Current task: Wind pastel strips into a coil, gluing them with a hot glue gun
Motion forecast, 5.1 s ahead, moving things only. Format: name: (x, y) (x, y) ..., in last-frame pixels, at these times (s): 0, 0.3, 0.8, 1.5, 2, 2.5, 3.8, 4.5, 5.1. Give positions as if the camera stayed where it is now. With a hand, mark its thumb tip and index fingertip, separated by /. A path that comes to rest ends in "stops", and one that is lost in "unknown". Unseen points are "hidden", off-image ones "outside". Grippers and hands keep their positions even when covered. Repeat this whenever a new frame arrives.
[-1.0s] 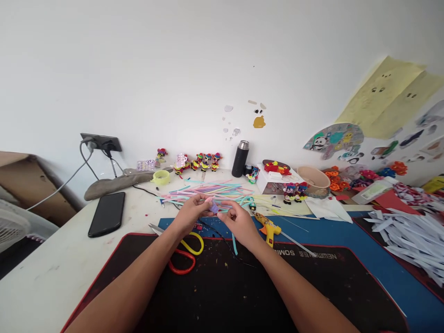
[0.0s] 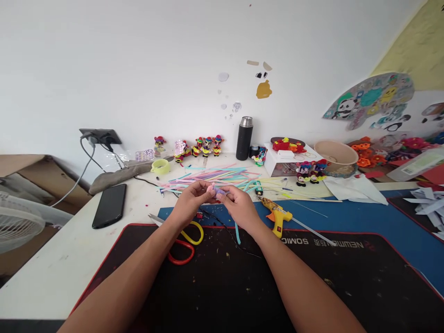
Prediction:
left hand: (216, 190)/(213, 188) (215, 191)/(213, 189) (217, 193)/(213, 190) (216, 192)/(213, 191) (216, 194)/(215, 192) (216, 194)/(215, 192) (215, 192)/(213, 194) (220, 196)/(214, 194) (221, 200)/(213, 196)
right hand: (217, 194)/(216, 192) (217, 195)/(216, 193) (217, 195)/(215, 195) (217, 195)/(216, 195) (217, 195)/(215, 196) (217, 195)/(215, 197) (217, 192)/(216, 199) (220, 190)/(222, 203) (219, 191)/(219, 202)

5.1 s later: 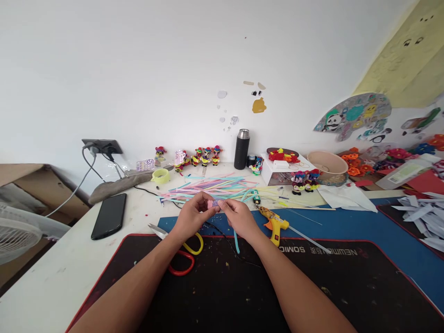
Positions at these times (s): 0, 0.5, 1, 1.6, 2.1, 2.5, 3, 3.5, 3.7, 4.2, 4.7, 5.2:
left hand: (221, 209)/(212, 205) (220, 209)/(212, 206) (220, 208)/(214, 206) (221, 206)/(215, 205) (220, 208)/(215, 205) (221, 207)/(215, 205) (221, 207)/(216, 204) (220, 205)/(219, 195) (220, 206)/(215, 190) (219, 206)/(215, 202) stops

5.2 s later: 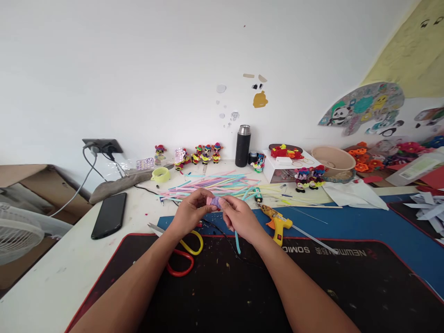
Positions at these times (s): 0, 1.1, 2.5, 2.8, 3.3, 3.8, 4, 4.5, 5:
left hand: (219, 207)/(212, 201) (213, 196)/(216, 194) (217, 203)/(218, 189) (217, 204)/(218, 191) (217, 203)/(214, 190) (217, 205)/(216, 198) stops
right hand: (219, 198)/(215, 206) (220, 196)/(225, 210) (212, 204)/(213, 211) stops

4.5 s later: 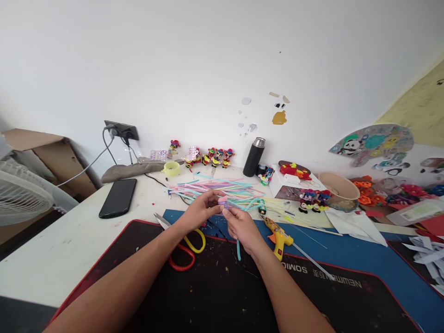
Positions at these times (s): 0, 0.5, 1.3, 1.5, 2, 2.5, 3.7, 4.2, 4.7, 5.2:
left hand: (226, 206)/(226, 198) (226, 207)/(225, 200) (225, 209)/(224, 201) (226, 207)/(226, 197) (226, 206)/(225, 198) (227, 207)/(224, 200) (227, 204)/(226, 200) (223, 204)/(226, 197) (223, 202)/(223, 201) (221, 199)/(223, 202)
right hand: (222, 207)/(219, 214) (222, 207)/(220, 215) (220, 209)/(219, 215) (221, 207)/(218, 214) (222, 206)/(218, 214) (221, 211)/(224, 217) (217, 218)/(225, 215) (221, 210)/(225, 212) stops

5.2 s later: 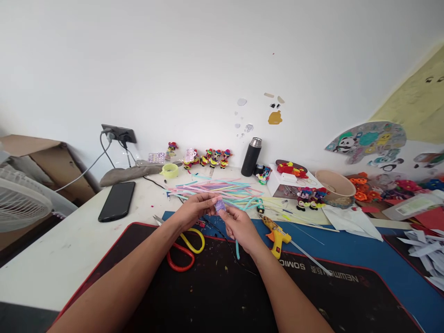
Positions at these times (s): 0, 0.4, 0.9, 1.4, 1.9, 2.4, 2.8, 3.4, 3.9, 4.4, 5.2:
pink and purple coil: (219, 204) (217, 204) (218, 203) (218, 204) (218, 204) (218, 204) (219, 205) (220, 205) (218, 204) (206, 189) (196, 183)
left hand: (219, 199)/(221, 202) (217, 196)/(216, 203) (216, 197)/(221, 196) (221, 202)/(225, 195) (221, 205)/(225, 194) (222, 206)/(226, 195) (221, 208)/(225, 196) (221, 204)/(225, 194) (221, 205)/(224, 194) (208, 188)/(209, 183) (196, 180)/(196, 179)
right hand: (219, 208)/(216, 215) (223, 205)/(224, 218) (223, 205)/(225, 219) (223, 205)/(225, 218) (221, 206)/(219, 213) (220, 207)/(217, 213) (219, 208)/(218, 215) (222, 205)/(226, 219) (222, 205)/(221, 216) (224, 206)/(223, 213) (219, 195)/(219, 194)

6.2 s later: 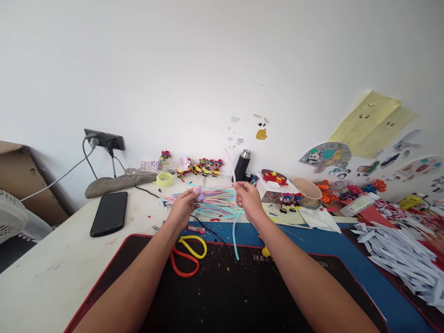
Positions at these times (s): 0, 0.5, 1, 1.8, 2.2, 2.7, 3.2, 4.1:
pink and purple coil: (199, 194) (201, 195) (210, 199) (195, 192) (200, 193) (201, 194) (205, 196) (204, 199)
pale pink strip: (234, 183) (231, 220) (226, 239) (228, 234) (235, 203) (213, 183) hidden hidden
pale pink strip: hidden hidden hidden hidden hidden hidden (215, 197) (235, 192)
left hand: (200, 191)/(199, 190) (203, 193)/(203, 190) (213, 203)/(214, 194) (200, 190)/(198, 188) (203, 191)/(201, 190) (204, 192)/(203, 191) (208, 192)/(208, 192) (207, 194)/(206, 195)
right hand: (233, 182)/(234, 186) (229, 209)/(236, 219) (222, 220)/(224, 227) (225, 216)/(227, 223) (231, 194)/(235, 202) (226, 183)/(226, 183) (224, 199)/(224, 200) (262, 192)/(262, 196)

